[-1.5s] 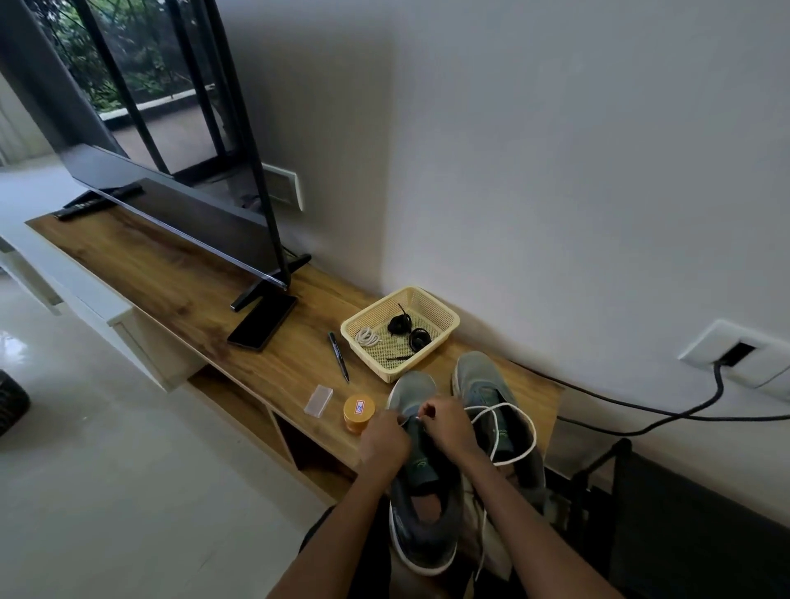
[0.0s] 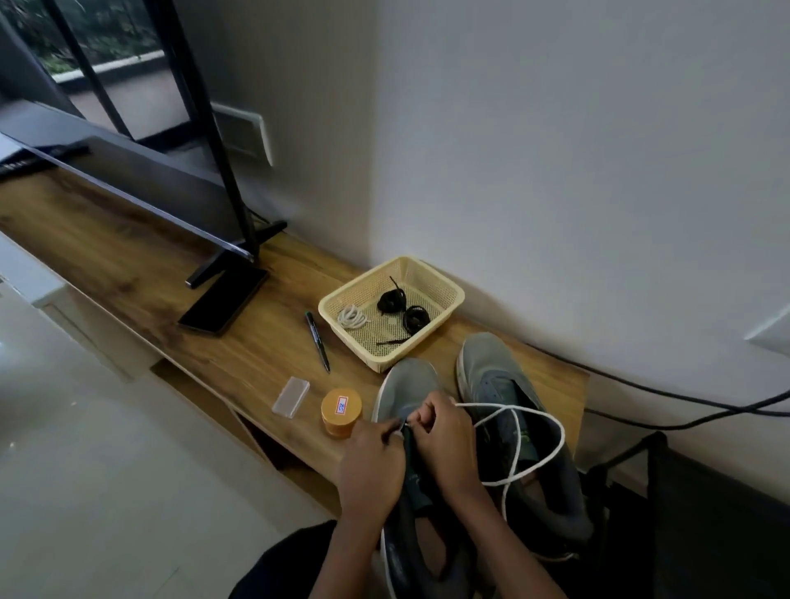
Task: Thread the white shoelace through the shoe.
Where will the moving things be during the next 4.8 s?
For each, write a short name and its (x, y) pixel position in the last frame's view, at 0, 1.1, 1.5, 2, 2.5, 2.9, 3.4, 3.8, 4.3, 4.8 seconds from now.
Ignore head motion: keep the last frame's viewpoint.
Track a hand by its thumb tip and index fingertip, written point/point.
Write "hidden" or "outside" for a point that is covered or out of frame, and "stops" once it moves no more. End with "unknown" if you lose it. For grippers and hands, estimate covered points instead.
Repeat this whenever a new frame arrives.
white shoelace: (525, 432) (519, 423) (520, 425) (485, 406) (467, 406) (443, 406) (442, 417) (422, 421) (416, 423) (425, 433)
left hand: (392, 426)/(399, 414) (403, 431)/(414, 420) (397, 409)/(399, 419) (331, 389)/(345, 393) (396, 411)/(400, 407) (306, 373)/(321, 369) (400, 417)/(405, 403) (286, 380)/(286, 377) (237, 386)/(237, 380) (313, 407)/(309, 396)
right hand: (416, 422)/(426, 423) (409, 415)/(405, 428) (407, 425)/(410, 433) (418, 417)/(405, 409) (413, 437)/(430, 439) (420, 495)/(431, 473) (428, 469)/(439, 454) (427, 465)/(441, 461) (428, 461)/(439, 458) (508, 486)/(501, 485)

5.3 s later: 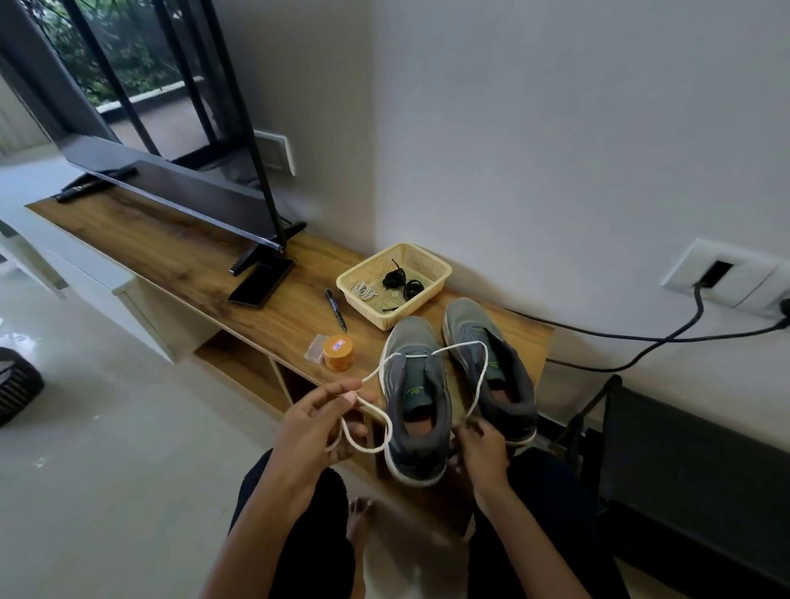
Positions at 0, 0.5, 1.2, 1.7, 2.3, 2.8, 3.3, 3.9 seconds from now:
white shoelace: (413, 356) (416, 360) (425, 354) (435, 346) (414, 364) (428, 363) (430, 344) (422, 353)
left hand: (354, 394)/(363, 382) (361, 371)/(374, 366) (428, 352)/(424, 344) (426, 355)/(412, 343) (311, 289)/(305, 297) (361, 175)/(367, 167) (404, 154)/(409, 144) (390, 261)/(398, 264)
right hand: (458, 426)/(453, 433) (528, 303)/(520, 311) (445, 336)/(444, 342) (468, 318)/(468, 323) (496, 261)/(492, 240) (499, 208)/(500, 197) (469, 185)/(475, 169) (465, 253)/(464, 247)

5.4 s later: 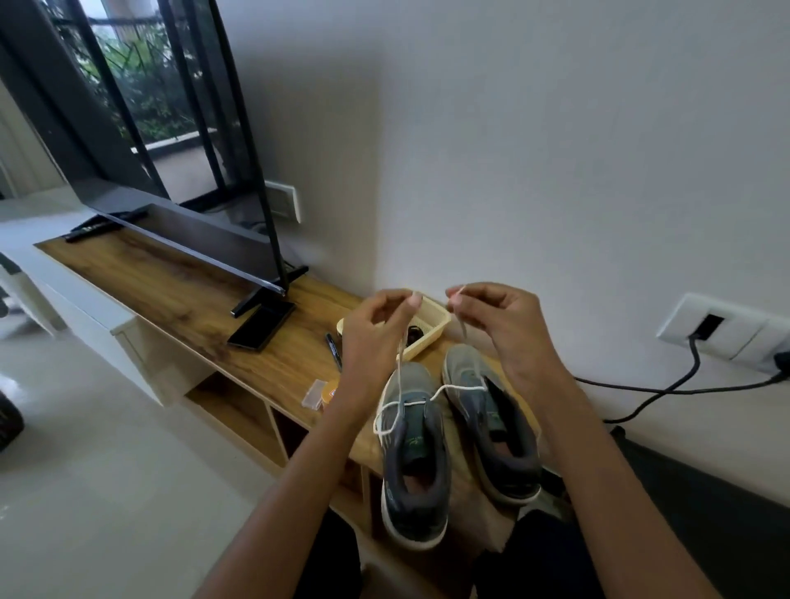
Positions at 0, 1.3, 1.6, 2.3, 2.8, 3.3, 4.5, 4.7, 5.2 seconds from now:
white shoelace: (420, 401) (425, 395) (413, 395) (405, 399) (398, 406) (398, 407) (395, 406) (388, 404) (410, 410)
left hand: (417, 297)/(420, 291) (381, 395)/(385, 397) (388, 367)/(387, 360) (397, 408)/(402, 395) (378, 414)/(391, 405) (380, 412)/(392, 404) (350, 387)/(358, 385) (354, 381)/(364, 376) (396, 402)/(395, 402)
right hand: (451, 303)/(448, 294) (449, 363)/(447, 356) (426, 382)/(422, 378) (422, 392)/(417, 390) (408, 412)/(406, 414) (405, 406)/(403, 410) (406, 411)/(413, 408) (405, 408)/(407, 400) (405, 421)/(426, 421)

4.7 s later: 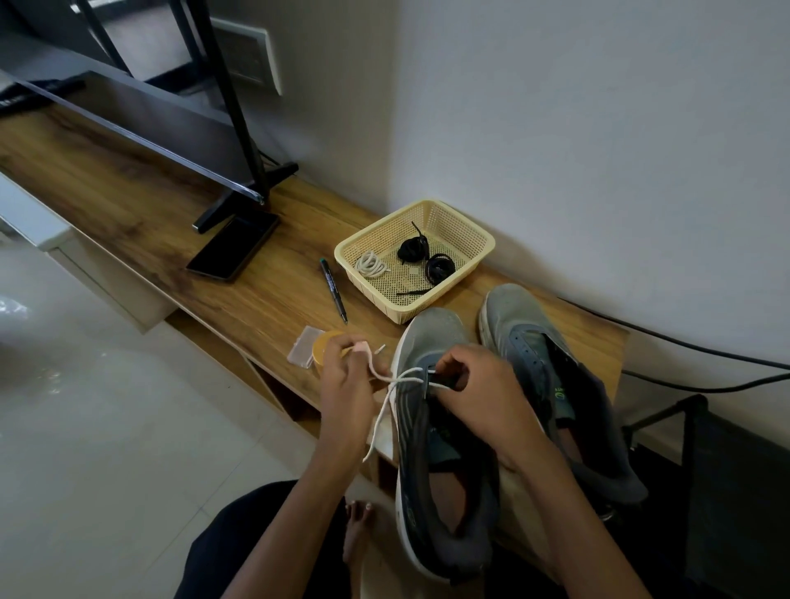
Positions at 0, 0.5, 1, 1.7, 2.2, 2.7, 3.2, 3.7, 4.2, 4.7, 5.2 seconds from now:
white shoelace: (407, 378) (438, 383) (418, 375) (431, 382) (431, 380) (417, 374) (421, 375) (428, 373) (424, 356) (428, 356) (413, 375)
left hand: (358, 342)/(373, 338) (417, 370)/(416, 369) (376, 340)/(374, 326) (405, 363)/(404, 366) (420, 379)/(420, 373) (393, 363)/(389, 368) (405, 352)/(400, 375) (415, 354)/(409, 375) (405, 321)/(425, 331) (380, 322)/(398, 337) (414, 331)/(419, 357)
right hand: (431, 382)/(436, 372) (433, 406)/(464, 408) (448, 400)/(470, 403) (450, 400)/(473, 400) (442, 390)/(470, 397) (458, 380)/(475, 389) (449, 360)/(468, 375) (452, 348)/(453, 355) (428, 332)/(431, 338) (433, 342)/(425, 294) (418, 339)/(415, 339)

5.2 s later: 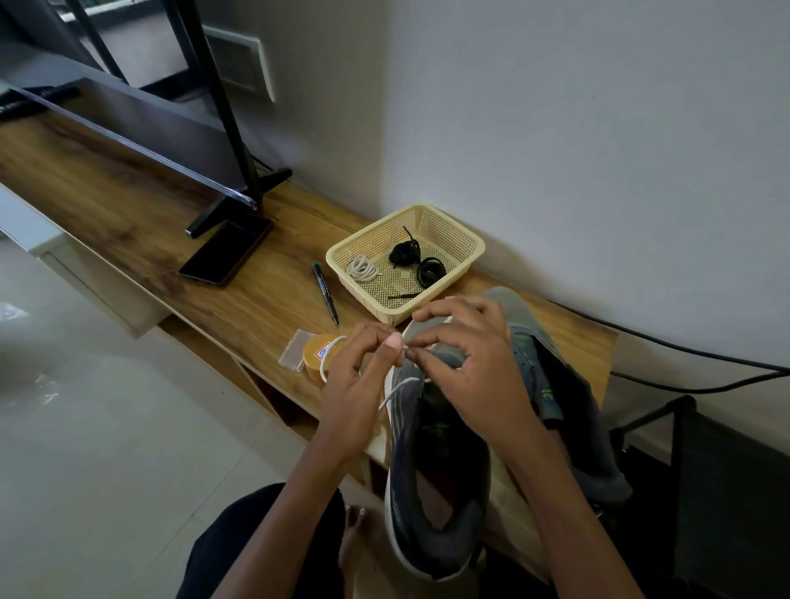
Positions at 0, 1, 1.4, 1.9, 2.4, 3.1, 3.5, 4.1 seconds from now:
white shoelace: (401, 377) (422, 371) (432, 353) (441, 352) (447, 354) stops
left hand: (401, 334)/(407, 359) (396, 334)/(395, 312) (427, 356)/(425, 355) (446, 377)/(451, 376) (449, 379)/(453, 385) (443, 379)/(452, 375) (447, 374)/(456, 371) (440, 363)/(451, 360)
right hand: (406, 342)/(403, 341) (513, 332)/(503, 330) (445, 393)/(454, 376) (484, 393)/(486, 374) (483, 395)/(488, 371) (484, 394)/(486, 372) (472, 380)/(481, 372) (473, 386)/(468, 368)

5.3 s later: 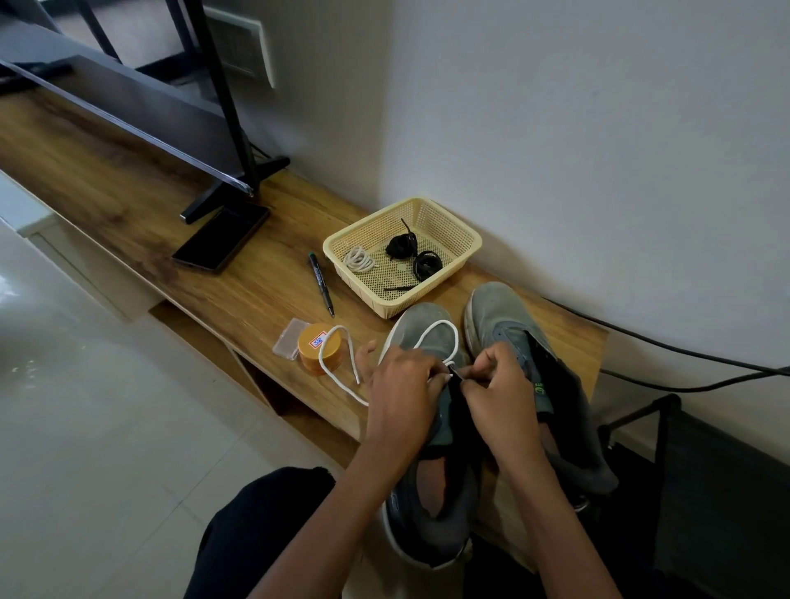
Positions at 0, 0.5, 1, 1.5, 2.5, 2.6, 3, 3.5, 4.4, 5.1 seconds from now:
white shoelace: (442, 348) (443, 348) (434, 347) (430, 356) (427, 359) (430, 359) (427, 362) (430, 366) (430, 366) (446, 370)
left hand: (446, 364)/(446, 369) (446, 379)/(449, 379) (436, 370)/(441, 365) (436, 363)/(421, 320) (431, 372)/(400, 302) (430, 371)/(399, 303) (411, 360)/(399, 349) (401, 372)/(397, 375) (398, 368)/(398, 372) (386, 337)/(394, 327)
right hand: (467, 381)/(471, 371) (478, 391)/(471, 373) (453, 364)/(451, 346) (481, 355)/(470, 331) (462, 379)/(463, 376) (494, 356)/(495, 357) (465, 375)/(463, 364) (518, 362)/(518, 362) (481, 358)/(480, 360) (784, 286)/(755, 252)

